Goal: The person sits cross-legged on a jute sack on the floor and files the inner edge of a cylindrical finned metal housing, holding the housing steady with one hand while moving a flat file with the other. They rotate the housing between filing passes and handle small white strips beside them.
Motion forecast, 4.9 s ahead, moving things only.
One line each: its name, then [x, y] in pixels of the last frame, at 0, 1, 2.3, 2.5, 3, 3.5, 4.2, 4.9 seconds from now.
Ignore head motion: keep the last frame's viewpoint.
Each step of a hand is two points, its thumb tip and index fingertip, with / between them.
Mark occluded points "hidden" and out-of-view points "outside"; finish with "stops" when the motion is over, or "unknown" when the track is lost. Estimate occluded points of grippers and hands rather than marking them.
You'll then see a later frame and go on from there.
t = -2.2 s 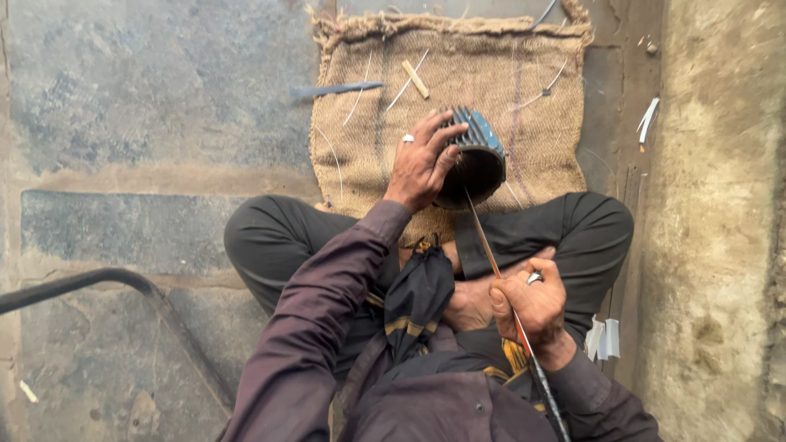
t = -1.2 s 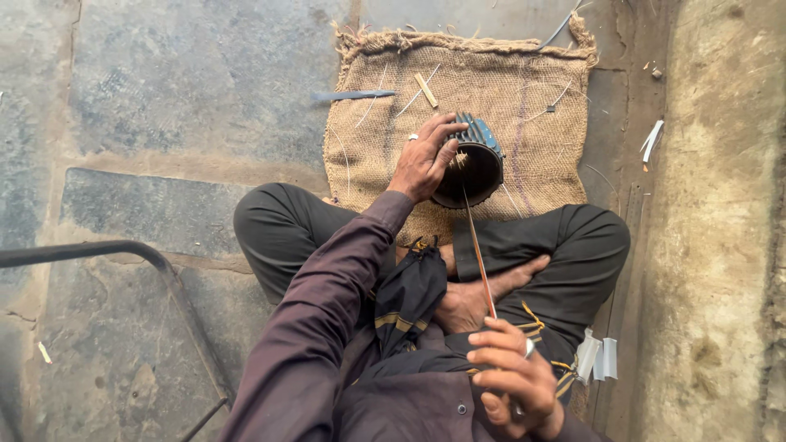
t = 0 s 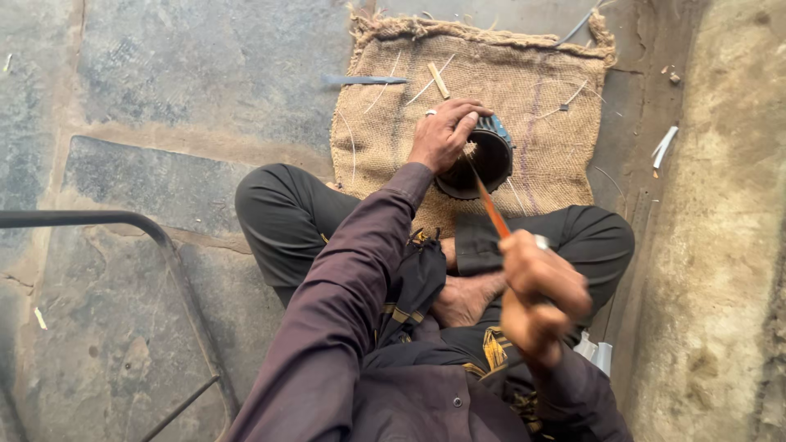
long orange blade with black handle: [506, 236] [517, 238] [520, 220] [526, 229] [529, 250] [527, 240] [542, 234] [565, 268]
right hand: [563, 322]/[525, 304] [611, 340]/[560, 332] [547, 264]/[525, 286] [522, 263]/[532, 275] [628, 335]/[577, 304] [633, 368]/[600, 363] [665, 328]/[619, 333] [693, 344]/[645, 352]

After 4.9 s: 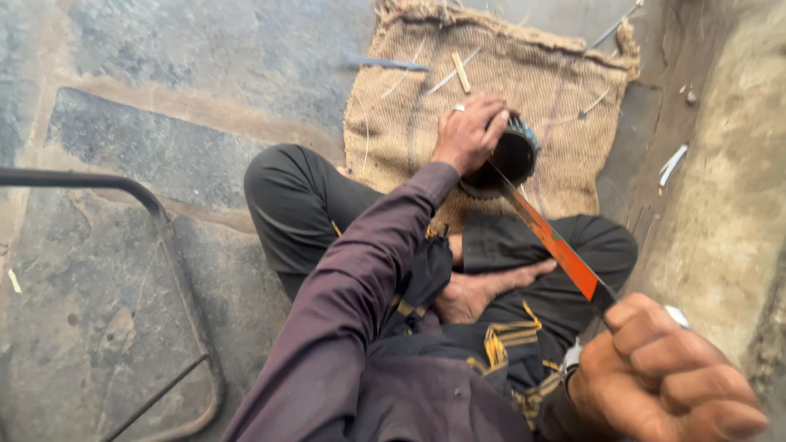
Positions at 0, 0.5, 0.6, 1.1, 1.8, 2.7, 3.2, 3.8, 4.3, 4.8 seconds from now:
long orange blade with black handle: [587, 282] [591, 279] [573, 255] [569, 263] [613, 302] [603, 286] [580, 258] [550, 272] [550, 292] [548, 290]
right hand: [712, 369]/[658, 370] [724, 366]/[668, 360] [693, 345]/[649, 340] [649, 322]/[598, 299] [681, 394]/[663, 406] outside/[718, 426] [742, 356]/[665, 360] [643, 375]/[625, 385] [567, 411]/[608, 428] [609, 367]/[606, 402]

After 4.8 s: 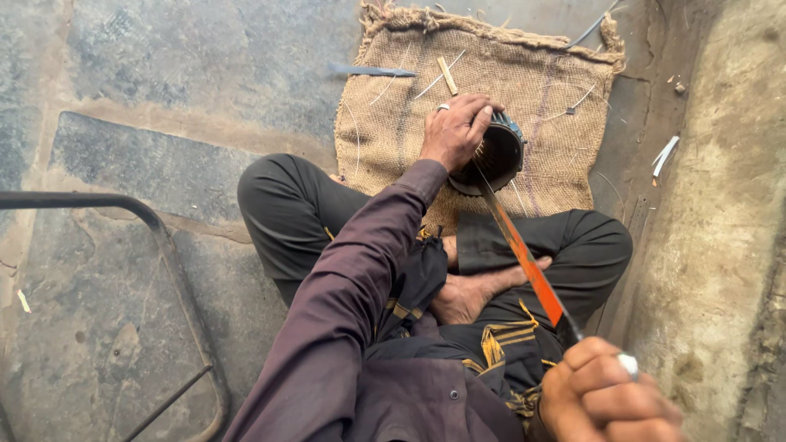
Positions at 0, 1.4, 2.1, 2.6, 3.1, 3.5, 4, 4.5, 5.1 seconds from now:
blue finned cylindrical motor housing: [486, 151] [488, 153] [488, 154] [486, 155] [487, 155] [482, 163] [479, 163] [477, 164] [483, 158]
long orange blade with black handle: [540, 285] [531, 218] [523, 213] [523, 214] [526, 222] [529, 246] [548, 251] [546, 242] [528, 230]
right hand: [604, 359]/[602, 395] [576, 247]/[559, 268] [572, 229]/[553, 254] [572, 241]/[552, 259] [564, 243]/[548, 264] [524, 282]/[508, 284] [549, 275]/[519, 281] [538, 268]/[516, 272] [551, 274]/[532, 282]

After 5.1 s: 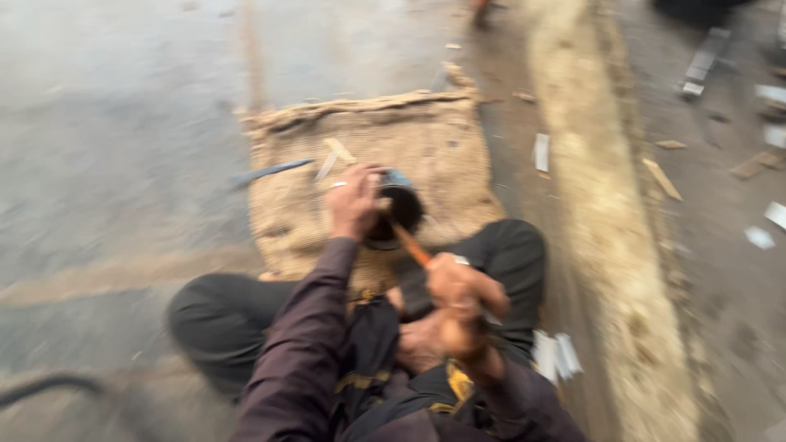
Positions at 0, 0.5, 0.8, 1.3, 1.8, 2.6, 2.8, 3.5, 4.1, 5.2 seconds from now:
long orange blade with black handle: [430, 265] [431, 274] [432, 282] [433, 303] [434, 328] [438, 283] [422, 268] [459, 289] [442, 297] [441, 282]
left hand: [376, 174]/[383, 169] [378, 176]/[388, 170] [382, 178]/[391, 171] [385, 171]/[395, 168] [380, 173]/[389, 169] [383, 175]/[392, 170] [383, 174]/[391, 168] [372, 205]/[377, 190] [377, 186]/[385, 177] [378, 174]/[386, 168]
right hand: [460, 297]/[454, 309] [472, 297]/[466, 312] [480, 318]/[475, 325] [475, 345]/[454, 342] [476, 412]/[463, 404] [483, 324]/[480, 331] [454, 265]/[453, 288] [509, 316]/[492, 322] [485, 338]/[472, 342] [474, 308]/[461, 324]

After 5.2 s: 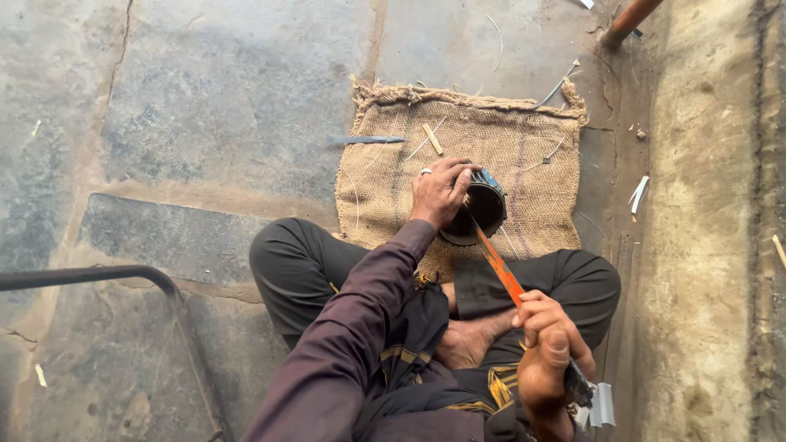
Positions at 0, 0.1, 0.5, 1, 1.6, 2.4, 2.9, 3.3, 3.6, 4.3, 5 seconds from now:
long orange blade with black handle: [518, 295] [510, 299] [518, 284] [513, 299] [530, 222] [507, 333] [511, 293] [518, 338] [506, 351] [499, 272] [504, 297]
left hand: [470, 172]/[478, 169] [470, 172]/[479, 169] [467, 170]/[475, 166] [467, 167]/[476, 162] [474, 188]/[483, 183] [477, 184]/[485, 181] [473, 163]/[482, 164] [451, 155]/[461, 157] [463, 173]/[473, 171] [467, 174]/[476, 172] [469, 178]/[478, 176]
right hand: [548, 330]/[525, 341] [550, 350]/[535, 356] [551, 315]/[540, 329] [543, 343]/[536, 354] [575, 211]/[555, 244] [545, 415]/[521, 402] [546, 343]/[521, 341] [524, 422]/outside outside [514, 303]/[500, 303] [538, 354]/[520, 351]

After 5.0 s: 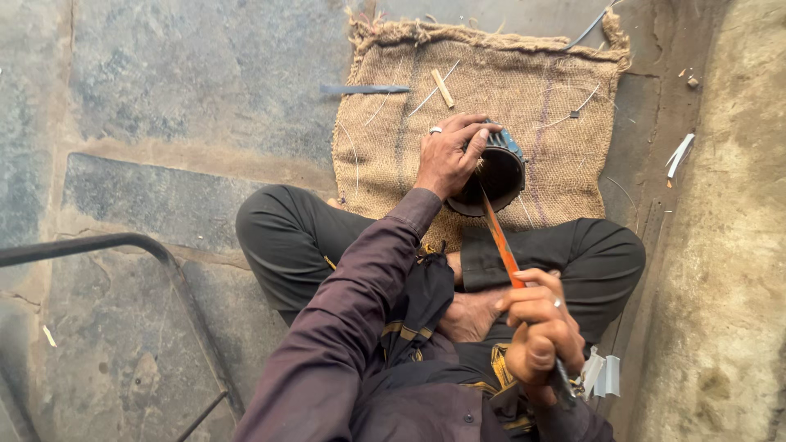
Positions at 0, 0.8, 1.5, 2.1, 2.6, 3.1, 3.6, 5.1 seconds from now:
long orange blade with black handle: [517, 280] [520, 257] [529, 243] [525, 278] [503, 312] [492, 322] [566, 312] [580, 331]
left hand: [484, 134]/[495, 131] [470, 121]/[482, 116] [477, 123]/[488, 120] [481, 137]/[492, 131] [502, 153]/[511, 148] [515, 135]/[511, 129] [498, 125]/[506, 126] [492, 115]/[500, 119]
right hand: [553, 349]/[531, 338] [554, 307]/[544, 310] [569, 258]/[543, 276] [567, 347]/[544, 335] [516, 396]/[505, 371] [483, 380]/[483, 379] [633, 425]/[605, 388] outside

